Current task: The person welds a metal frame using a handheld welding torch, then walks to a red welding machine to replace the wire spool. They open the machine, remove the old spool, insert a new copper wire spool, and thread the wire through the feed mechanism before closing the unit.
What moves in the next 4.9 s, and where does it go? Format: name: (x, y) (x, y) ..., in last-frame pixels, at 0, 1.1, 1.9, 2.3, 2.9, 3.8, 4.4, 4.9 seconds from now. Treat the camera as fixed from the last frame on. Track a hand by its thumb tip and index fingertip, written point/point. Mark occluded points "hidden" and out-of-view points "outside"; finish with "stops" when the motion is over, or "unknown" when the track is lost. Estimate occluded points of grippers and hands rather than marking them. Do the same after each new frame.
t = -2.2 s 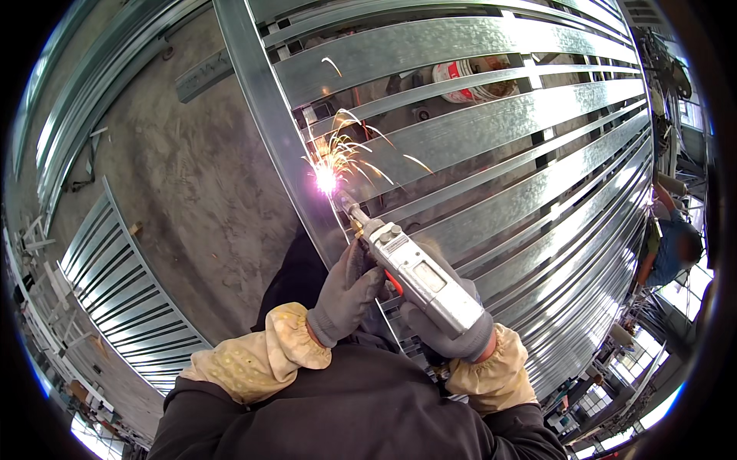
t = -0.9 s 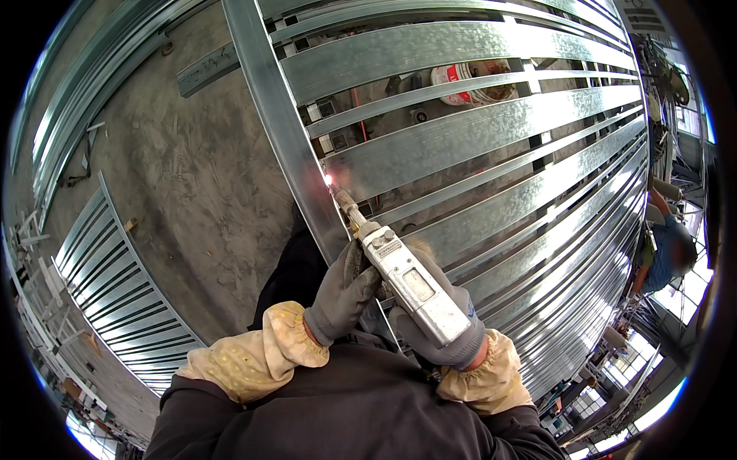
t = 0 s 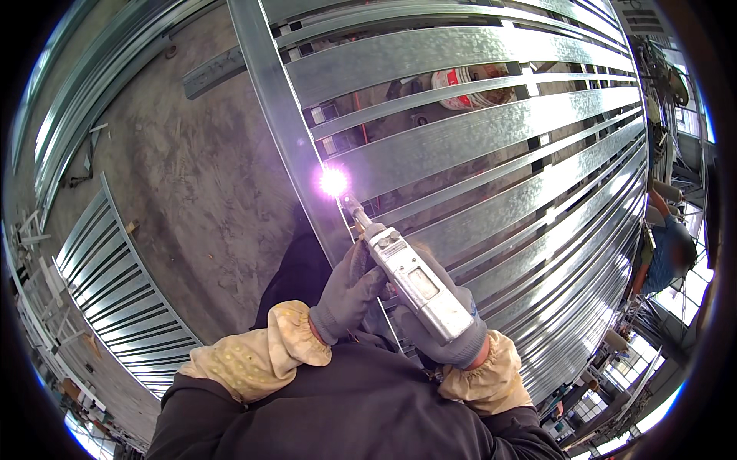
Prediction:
silver welding torch with black cable and yellow tape: (417, 284) (445, 384) (378, 449) (381, 423) (321, 440) (114, 237) hidden (61, 53)
left hand: (383, 270)/(386, 234) (465, 304)/(477, 298) (461, 456)/(461, 441) outside/(434, 446) (329, 453)/outside (188, 325)/(228, 293) (53, 187)/(64, 179) (57, 159)/(62, 150)
right hand: (401, 310)/(405, 254) (428, 409)/(467, 372) (390, 441)/(405, 429) (353, 392)/(389, 390) (286, 428)/(311, 419) (127, 344)/(167, 345) (154, 286)/(182, 234) (205, 254)/(215, 233)

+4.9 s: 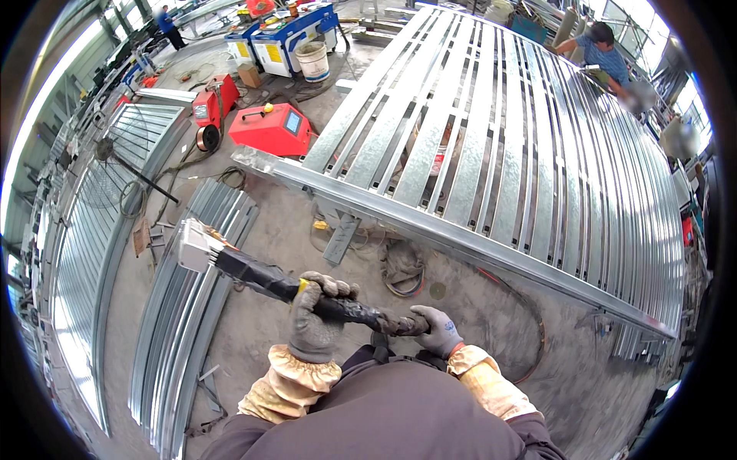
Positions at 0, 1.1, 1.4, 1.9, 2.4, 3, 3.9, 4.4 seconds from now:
silver welding torch with black cable and yellow tape: (221, 255) (239, 238) (234, 277) (274, 297) (275, 294) (252, 281) (213, 217) (201, 187)
left hand: (314, 288)/(318, 280) (297, 267)/(307, 265) (280, 280)/(288, 281) (312, 296)/(320, 295) (329, 294)/(338, 289) (298, 271)/(305, 262) (225, 215)/(231, 218) (210, 189)/(218, 191)
right hand: (416, 331)/(415, 310) (421, 345)/(428, 334) (446, 331)/(454, 325) (463, 328)/(466, 319) (460, 317)/(461, 311) (445, 298)/(446, 291) (352, 250)/(360, 237) (312, 274)/(320, 271)

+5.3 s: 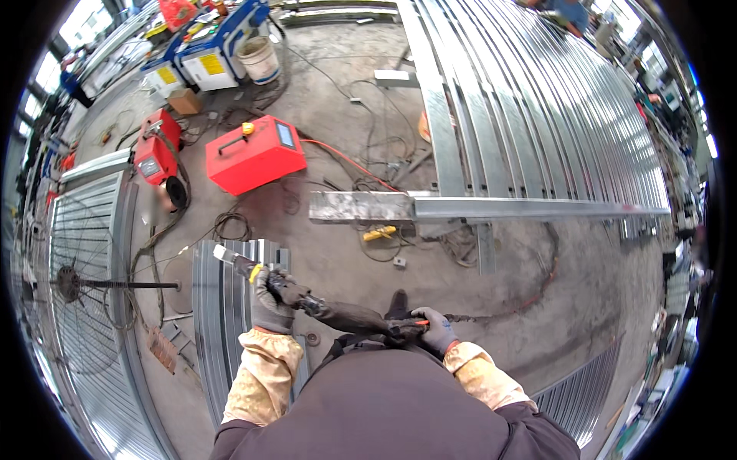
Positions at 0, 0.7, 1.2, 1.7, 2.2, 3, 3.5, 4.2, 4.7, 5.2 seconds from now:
silver welding torch with black cable and yellow tape: (240, 263) (203, 222) (217, 120) (301, 86) (315, 97) (280, 111) (287, 129) (278, 153) (269, 146) (269, 142)
red wire feeder with blue screen: (256, 155) (256, 155) (256, 155) (256, 155) (256, 155) (256, 155) (256, 155) (257, 158) (250, 141) (248, 123)
left hand: (261, 269)/(270, 271) (257, 238)/(258, 234) (237, 158)/(247, 149) (201, 191)/(202, 192) (153, 125)/(150, 127) (199, 143)/(201, 146) (224, 152)/(228, 152) (244, 159)/(238, 168) (243, 130)/(237, 139) (240, 114)/(236, 117)
right hand: (412, 327)/(414, 314) (301, 262)/(302, 241) (245, 187)/(251, 187) (296, 131)/(295, 136) (309, 121)/(308, 126) (249, 138)/(250, 142) (257, 149)/(258, 153) (245, 165)/(246, 169) (235, 159)/(236, 164) (238, 155)/(239, 162)

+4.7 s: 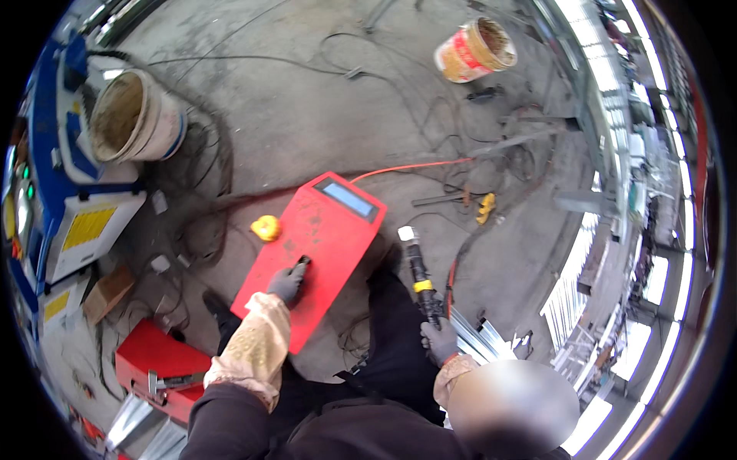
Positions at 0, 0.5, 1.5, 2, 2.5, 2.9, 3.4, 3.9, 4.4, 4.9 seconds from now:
silver welding torch with black cable and yellow tape: (415, 260) (405, 254) (267, 146) (260, 168) (190, 231) hidden hidden hidden hidden hidden
red wire feeder with blue screen: (311, 259) (276, 242) (237, 419) stops
silver welding torch with olive-sleeved cable: (159, 384) (159, 384) (159, 384) (159, 384) (159, 384) (159, 384) (159, 384) (158, 374) (219, 406) (295, 409)
left hand: (303, 266)/(298, 280) (271, 254)/(257, 258) (241, 369)/(229, 362) (236, 368)/(230, 365) (216, 391)/(218, 385) (218, 409)/(226, 403) (203, 384)/(215, 384) (188, 358)/(193, 363) (254, 384)/(258, 390) (304, 376)/(316, 378)
right hand: (425, 325)/(428, 326) (422, 319)/(426, 321) (304, 174)/(316, 166) (294, 189)/(297, 176) (195, 245)/(200, 233) (122, 358)/(121, 345) (144, 385)/(138, 381) (146, 386)/(144, 387) (142, 381)/(140, 382) (137, 381)/(134, 374)

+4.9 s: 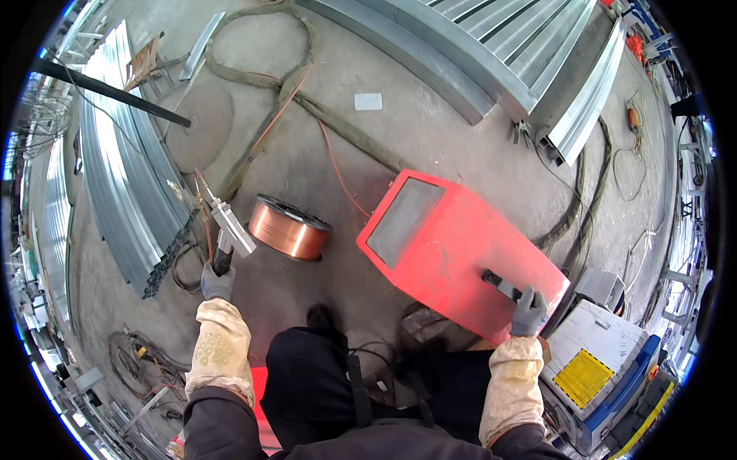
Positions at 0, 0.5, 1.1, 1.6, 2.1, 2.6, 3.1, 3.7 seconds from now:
silver welding torch with olive-sleeved cable: (230, 228) (237, 170) (248, 163) (247, 219) hidden hidden hidden hidden
left hand: (230, 270)/(216, 261) (227, 216)/(212, 210) (231, 210)/(213, 198) (230, 295)/(194, 271) unknown
right hand: (530, 289)/(525, 302) (559, 255)/(549, 266) (554, 269)/(545, 278) (532, 277)/(530, 282) (319, 330)/(302, 338) (274, 11)/(180, 39) unknown

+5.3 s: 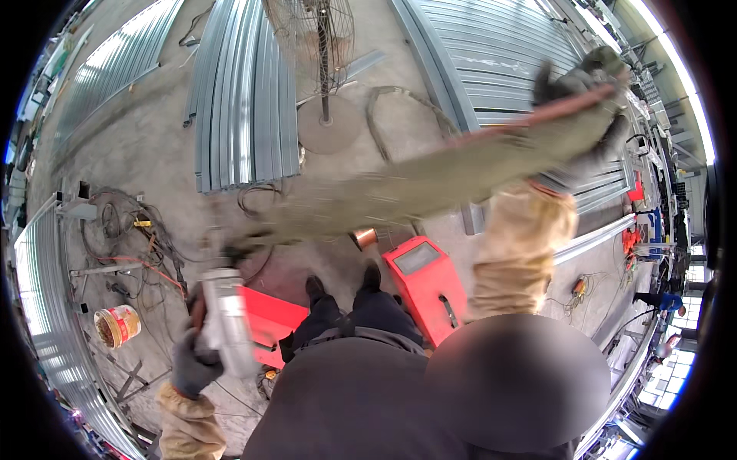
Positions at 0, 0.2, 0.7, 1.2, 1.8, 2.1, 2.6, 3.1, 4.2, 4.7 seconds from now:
silver welding torch with olive-sleeved cable: (228, 322) (143, 326) (235, 343) (268, 318) (203, 237) (123, 146) (77, 126) (98, 155) (134, 153) (105, 116)
left hand: (231, 361)/(217, 338) (169, 376)/(153, 355) (222, 392)/(212, 375) (243, 366)/(231, 343) (145, 256)/(147, 225) (122, 205)/(121, 169) (108, 205)/(101, 197) (103, 201)/(102, 199) (119, 174)/(118, 173) (108, 129)/(108, 132)
right hand: (619, 115)/(593, 66) (526, 117)/(498, 91) (517, 198)/(512, 201) (552, 132)/(547, 138) (615, 72)/(607, 71) unknown

